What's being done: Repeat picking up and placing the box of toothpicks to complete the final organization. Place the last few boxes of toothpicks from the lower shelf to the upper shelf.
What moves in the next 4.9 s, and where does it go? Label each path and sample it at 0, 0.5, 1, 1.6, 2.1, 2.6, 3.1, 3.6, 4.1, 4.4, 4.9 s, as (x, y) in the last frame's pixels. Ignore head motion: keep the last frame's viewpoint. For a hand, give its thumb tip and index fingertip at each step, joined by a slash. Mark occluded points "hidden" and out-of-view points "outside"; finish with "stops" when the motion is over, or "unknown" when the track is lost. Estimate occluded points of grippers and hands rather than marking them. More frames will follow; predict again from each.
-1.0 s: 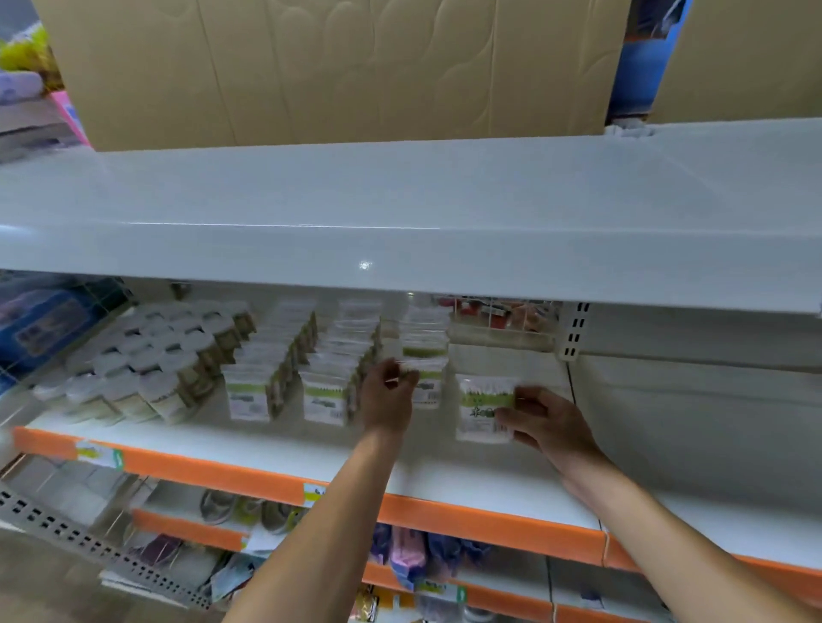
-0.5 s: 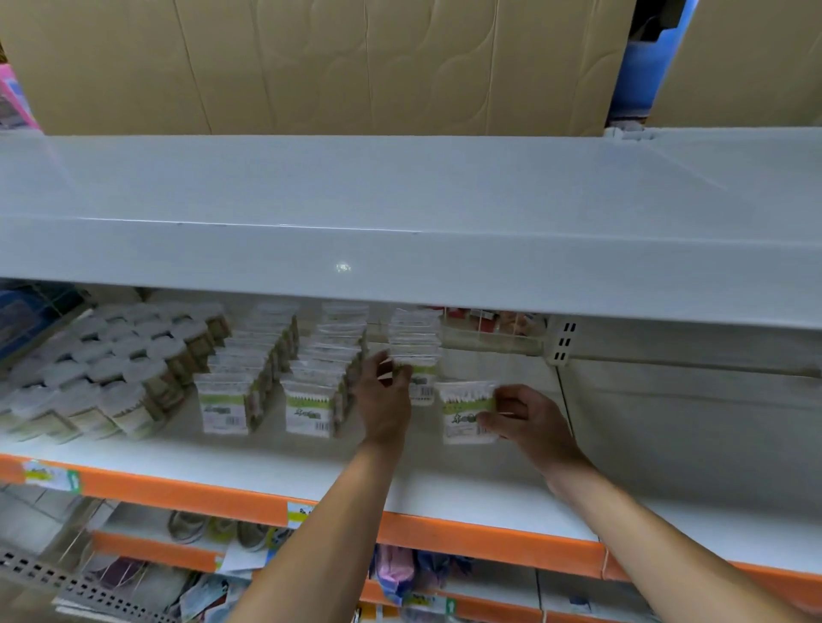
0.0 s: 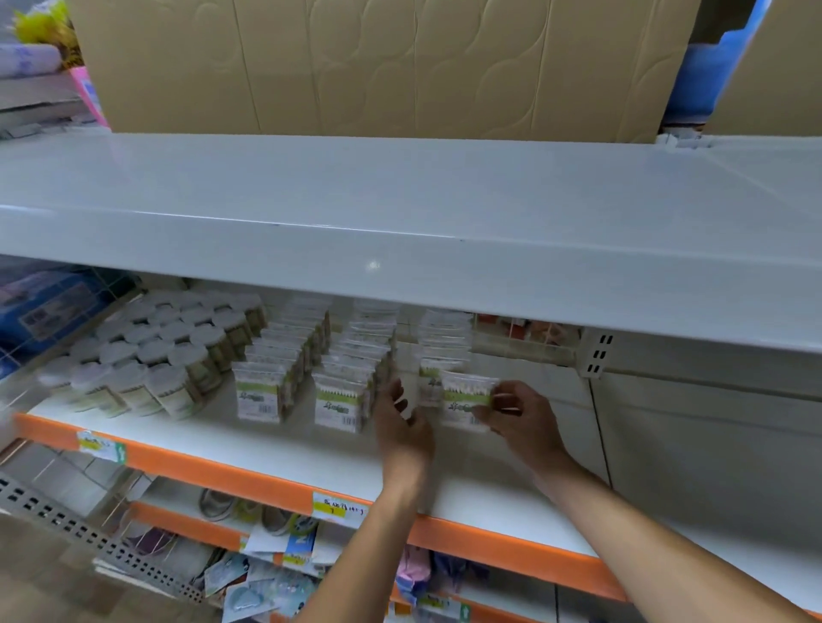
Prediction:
green-labeled toothpick pack: (466, 401) (440, 391) stops
left hand: (417, 402)/(398, 380) (408, 447)/(406, 417) (418, 443)/(422, 422) (545, 444)/(556, 433) (807, 524)/(819, 513) outside outside outside outside outside outside
right hand: (475, 414)/(485, 399) (447, 397)/(457, 381) (444, 398)/(465, 384) (588, 437)/(584, 435) outside outside outside outside outside outside outside

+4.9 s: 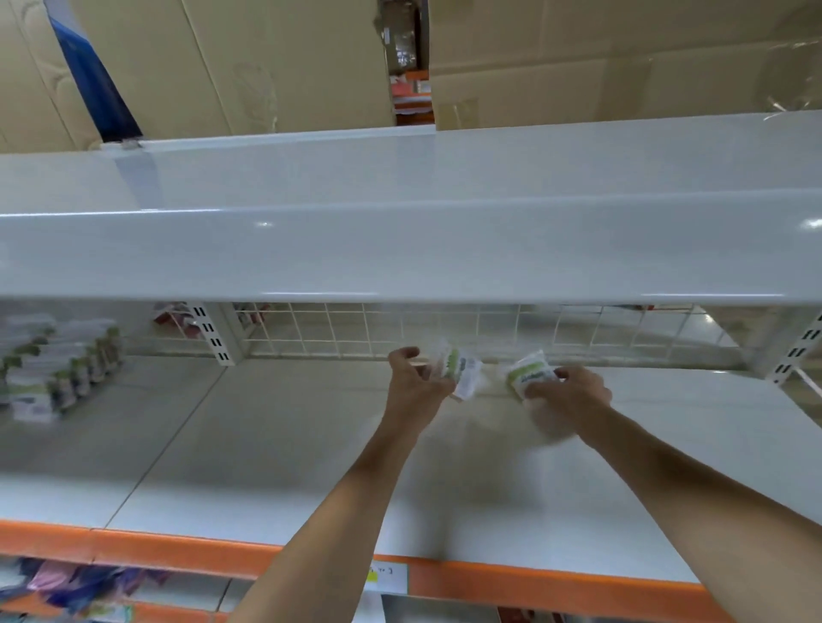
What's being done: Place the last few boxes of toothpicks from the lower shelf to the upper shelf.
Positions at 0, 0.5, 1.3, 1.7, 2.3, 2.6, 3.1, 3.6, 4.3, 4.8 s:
green-labeled toothpick pack: (459, 372) (436, 397) (277, 471) (139, 509) outside outside outside (4, 412) outside hidden
green-labeled toothpick pack: (530, 376) (540, 414) (366, 438) (251, 459) (72, 485) (41, 465) (45, 415) (57, 404) (28, 419) outside
left hand: (453, 378)/(420, 349) (435, 424)/(432, 389) (277, 495)/(254, 477) (137, 527)/(118, 512) outside outside outside outside outside outside
right hand: (524, 391)/(551, 377) (526, 420)/(535, 417) (360, 454)/(367, 426) (240, 478)/(244, 443) (50, 509)/(69, 479) (7, 485)/(35, 449) (18, 430)/(35, 409) (24, 414)/(60, 398) outside/(25, 418) outside

